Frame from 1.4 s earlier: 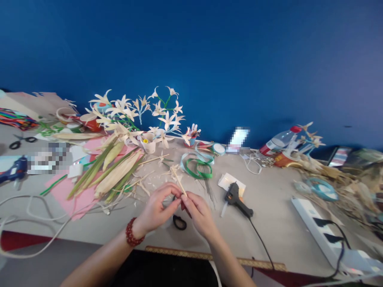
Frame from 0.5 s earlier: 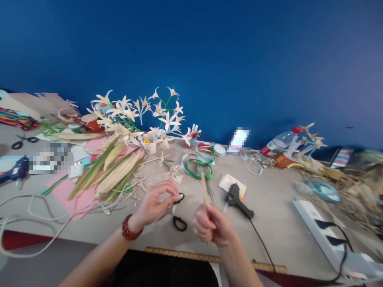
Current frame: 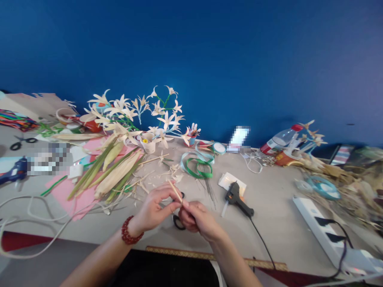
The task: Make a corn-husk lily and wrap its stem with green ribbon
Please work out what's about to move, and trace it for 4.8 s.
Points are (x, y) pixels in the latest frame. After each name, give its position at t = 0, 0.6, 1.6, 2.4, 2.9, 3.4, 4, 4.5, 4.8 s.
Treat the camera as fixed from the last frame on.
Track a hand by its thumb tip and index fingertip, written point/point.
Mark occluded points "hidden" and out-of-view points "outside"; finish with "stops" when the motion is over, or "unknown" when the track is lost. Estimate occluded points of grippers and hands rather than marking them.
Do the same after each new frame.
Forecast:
wooden stick: (179, 197) (197, 199) hidden hidden hidden hidden hidden hidden (193, 203)
small pale corn-husk petal: (181, 203) (181, 194) (185, 194) (182, 199) (184, 197) (184, 198) (186, 199) (184, 198) (181, 196)
left hand: (180, 202)/(182, 205) (179, 194)/(179, 197) (185, 197)/(185, 197) (174, 194)/(176, 196) (181, 197)/(181, 202) (181, 199)/(183, 198) (180, 197)/(181, 194) (180, 198)/(183, 203) (177, 196)/(180, 200)
right hand: (183, 201)/(194, 224) (203, 202)/(205, 209) (189, 197)/(190, 202) (188, 204)/(188, 208) (188, 203)/(189, 207) (189, 201)/(189, 206) (191, 201)/(191, 205) (191, 200)/(190, 205) (198, 199)/(196, 200)

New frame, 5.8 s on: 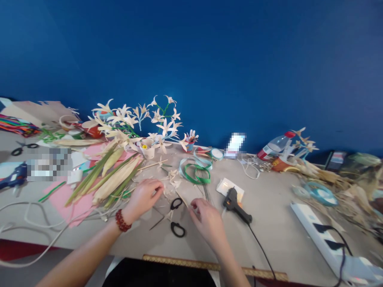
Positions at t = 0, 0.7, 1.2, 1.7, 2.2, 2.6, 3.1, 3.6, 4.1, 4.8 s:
left hand: (162, 188)/(163, 192) (175, 174)/(176, 176) (166, 176)/(171, 174) (157, 183)/(161, 184) (159, 193)/(165, 191) (157, 190)/(160, 190) (161, 205)/(168, 203) (148, 187)/(154, 188) (161, 197)/(164, 199) (162, 215)/(175, 215)
right hand: (192, 208)/(192, 209) (201, 210)/(198, 210) (186, 187)/(182, 184) (183, 196)/(178, 185) (182, 193)/(177, 188) (185, 199)/(182, 196) (189, 203)/(184, 203) (206, 191)/(204, 193) (201, 191)/(201, 193) (204, 202)/(204, 204)

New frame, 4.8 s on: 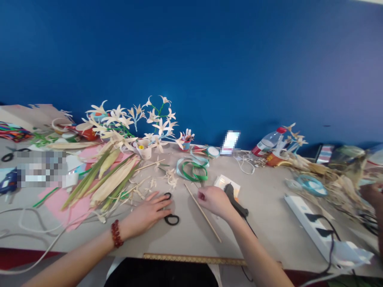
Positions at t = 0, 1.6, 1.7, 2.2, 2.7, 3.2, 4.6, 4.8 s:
black-handled scissors: (165, 210) (151, 198) stops
long green corn husk leaf: hidden hidden hidden (130, 180) (157, 190) (175, 193) (182, 194) (183, 193)
left hand: (161, 213)/(174, 213) (125, 179)/(123, 182) (127, 181)/(123, 183) (127, 183)/(131, 183) (152, 191)/(152, 193) (176, 205)/(176, 208) (174, 208)/(169, 215) (174, 210)/(170, 216)
right hand: (202, 198)/(202, 201) (187, 202)/(188, 207) (187, 202)/(189, 208) (187, 203)/(189, 209) (167, 218)/(166, 211) (178, 213)/(181, 216) (182, 211)/(182, 217) (183, 211)/(184, 219)

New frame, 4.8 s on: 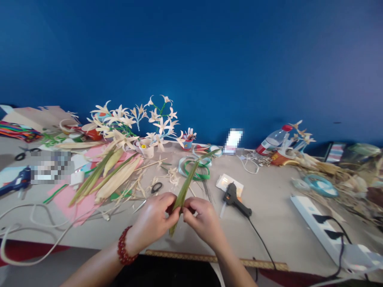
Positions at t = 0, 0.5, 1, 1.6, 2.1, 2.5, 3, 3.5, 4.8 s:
long green corn husk leaf: (184, 191) (187, 189) (186, 189) (87, 203) (112, 187) (126, 176) (118, 183) stops
thin green corn husk strip: hidden hidden hidden (229, 195) (207, 201) (204, 200) (191, 220) (170, 220) (144, 208)
left hand: (176, 208)/(171, 214) (176, 207)/(172, 214) (178, 209)/(173, 216) (119, 212)/(119, 215) (113, 191)/(106, 194) (129, 182)/(129, 179) (178, 207)/(192, 202) (155, 221)/(163, 224) (144, 201)/(140, 204)
right hand: (185, 209)/(185, 217) (185, 210)/(186, 218) (186, 206)/(188, 213) (227, 190)/(227, 195) (209, 196)/(212, 205) (205, 197)/(206, 206) (194, 216)/(193, 221) (177, 217)/(182, 226) (156, 208)/(160, 212)

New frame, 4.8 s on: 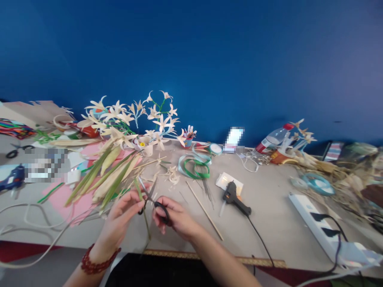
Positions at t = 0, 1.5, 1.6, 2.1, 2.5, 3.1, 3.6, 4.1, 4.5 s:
black-handled scissors: (149, 198) (140, 215) (141, 215) (143, 214) (143, 213) (141, 213) (138, 218) (149, 209) (158, 208)
thin green corn husk strip: (144, 209) hidden (139, 214) (141, 213) (141, 212) (139, 213) (134, 217) (133, 221) (139, 214)
right hand: (156, 208)/(160, 212) (145, 231)/(145, 233) (146, 229)/(145, 232) (146, 227)/(149, 231) (148, 228)/(151, 231) (144, 230)/(153, 231) (138, 235)/(152, 233) (148, 222)/(157, 226) (161, 222)/(169, 223)

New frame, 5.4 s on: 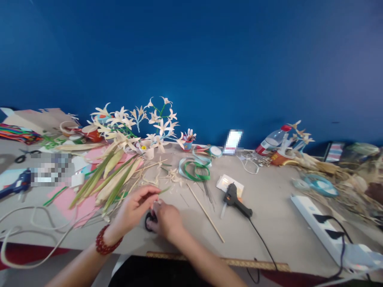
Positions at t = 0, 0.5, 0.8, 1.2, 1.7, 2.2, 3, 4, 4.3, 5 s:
thin green corn husk strip: (156, 194) (173, 199) (175, 197) (176, 198) (175, 198) (174, 196) (175, 202) (180, 200) (177, 207) (179, 207)
left hand: (157, 198)/(160, 193) (169, 204)/(176, 200) (168, 202)/(174, 199) (168, 201)/(172, 199) (162, 199)/(168, 196) (165, 197)/(168, 200) (161, 211)/(171, 209) (165, 200)/(167, 196) (159, 205)/(169, 203) (173, 208)/(178, 209)
right hand: (150, 224)/(153, 215) (180, 200)/(181, 203) (189, 197)/(189, 191) (187, 201)/(183, 201) (187, 201)/(187, 209) (187, 203)/(183, 199) (186, 196)/(186, 204) (185, 200)/(180, 218) (187, 204)/(192, 222) (183, 202)/(185, 222)

